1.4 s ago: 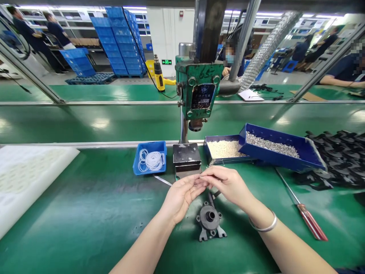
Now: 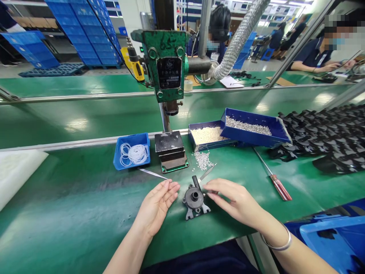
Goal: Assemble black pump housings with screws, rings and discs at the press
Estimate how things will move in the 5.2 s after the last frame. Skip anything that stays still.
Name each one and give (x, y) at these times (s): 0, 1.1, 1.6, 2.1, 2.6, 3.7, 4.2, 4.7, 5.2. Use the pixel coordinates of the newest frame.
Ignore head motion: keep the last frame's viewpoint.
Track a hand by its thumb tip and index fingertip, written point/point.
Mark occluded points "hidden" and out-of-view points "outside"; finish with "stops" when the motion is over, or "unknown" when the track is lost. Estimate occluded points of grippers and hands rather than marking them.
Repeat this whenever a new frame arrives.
handful of small silver screws: (167, 198) hidden hidden hidden (176, 197) (181, 183) (165, 184) (166, 188) hidden
left hand: (169, 185)/(170, 181) (178, 204)/(185, 197) (177, 209)/(185, 199) (163, 194)/(162, 184) (176, 193)/(179, 176) (181, 173)/(182, 167) (163, 173)/(167, 171) (168, 177)/(171, 176) (175, 177)/(174, 180)
right hand: (213, 197)/(205, 192) (218, 188)/(211, 190) (218, 188)/(210, 189) (221, 186)/(213, 185) (184, 201)/(179, 198) (186, 186)/(185, 188) (206, 213)/(204, 214) (200, 212)/(199, 212) (204, 216)/(195, 207)

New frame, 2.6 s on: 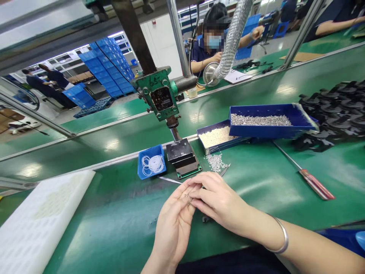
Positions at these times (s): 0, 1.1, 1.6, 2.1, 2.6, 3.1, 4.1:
handful of small silver screws: (187, 199) (191, 186) (180, 188) (181, 192) hidden hidden (211, 164)
left hand: (187, 196)/(189, 180) (190, 177)/(190, 172) (178, 178)/(181, 176) (182, 182)/(185, 181) (187, 181)/(188, 184) (207, 185)/(204, 190) (201, 162)/(205, 155)
right hand: (194, 202)/(190, 199) (195, 188)/(195, 191) (219, 214)/(216, 215) (214, 213)/(213, 213) (219, 217)/(208, 209) (223, 219)/(214, 216) (215, 173)/(211, 168)

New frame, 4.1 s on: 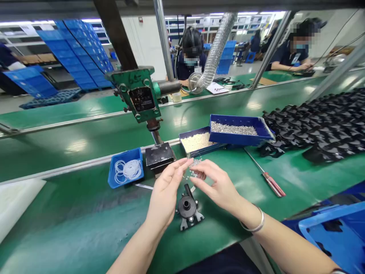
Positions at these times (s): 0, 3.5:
left hand: (182, 168)/(186, 161) outside
right hand: (195, 179)/(191, 174) outside

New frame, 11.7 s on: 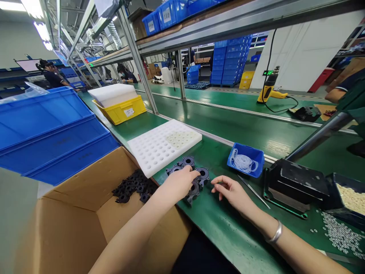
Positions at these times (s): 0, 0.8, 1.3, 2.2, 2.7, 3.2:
pair of black cylindrical housings: (198, 183) (192, 177) (192, 170) (192, 170) (191, 169) (193, 172)
left hand: (188, 181)/(199, 174) (188, 193)/(177, 164) (167, 165)/(169, 156) (167, 172)/(169, 164) (164, 162)/(165, 154) (162, 158)/(161, 149)
right hand: (214, 185)/(212, 184) (184, 186)/(187, 167) (184, 196)/(177, 183) (170, 199)/(166, 188) (179, 183)/(180, 170) (172, 218)/(160, 213)

